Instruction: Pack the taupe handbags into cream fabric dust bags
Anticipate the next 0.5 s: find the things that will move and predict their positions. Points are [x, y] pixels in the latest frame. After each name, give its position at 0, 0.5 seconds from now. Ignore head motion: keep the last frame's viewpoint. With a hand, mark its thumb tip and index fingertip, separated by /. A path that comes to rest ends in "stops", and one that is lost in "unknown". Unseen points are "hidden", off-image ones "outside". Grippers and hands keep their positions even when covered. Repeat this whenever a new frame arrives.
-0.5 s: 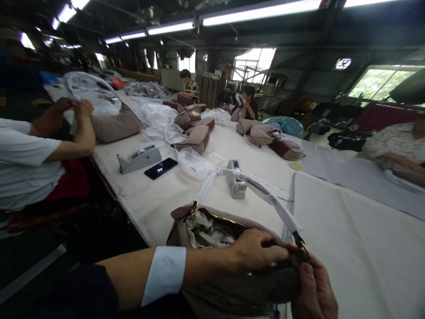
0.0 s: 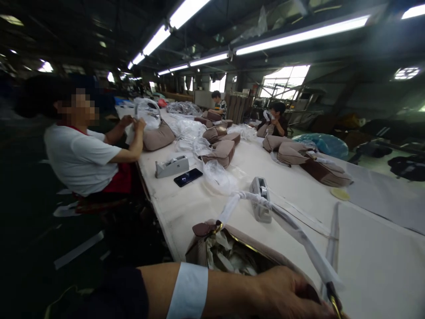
taupe handbag stuffed with paper: [249, 270] [251, 279]
left hand: outside [274, 271]/[266, 279]

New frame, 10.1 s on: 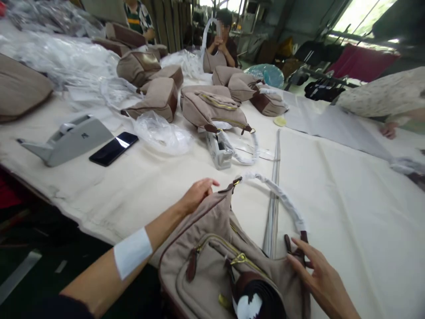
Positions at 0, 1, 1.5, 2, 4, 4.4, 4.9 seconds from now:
taupe handbag with gold plate: [222, 270] [245, 287] [225, 273] [178, 229] stops
coiled dark shoulder strap: [256, 300] [251, 225] [226, 205] stops
cream packing sheet: [349, 213] [349, 213] [349, 213] hidden [418, 289] [375, 265] [369, 270]
left hand: [216, 190]/[221, 195] [216, 245]/[212, 245] [205, 249]/[212, 253] [179, 198]/[185, 199] [291, 228]/[278, 219] [373, 281]/[354, 265] [363, 285]/[341, 257]
right hand: [293, 256]/[295, 240] [254, 239]/[243, 221] [280, 273]/[278, 253] unknown

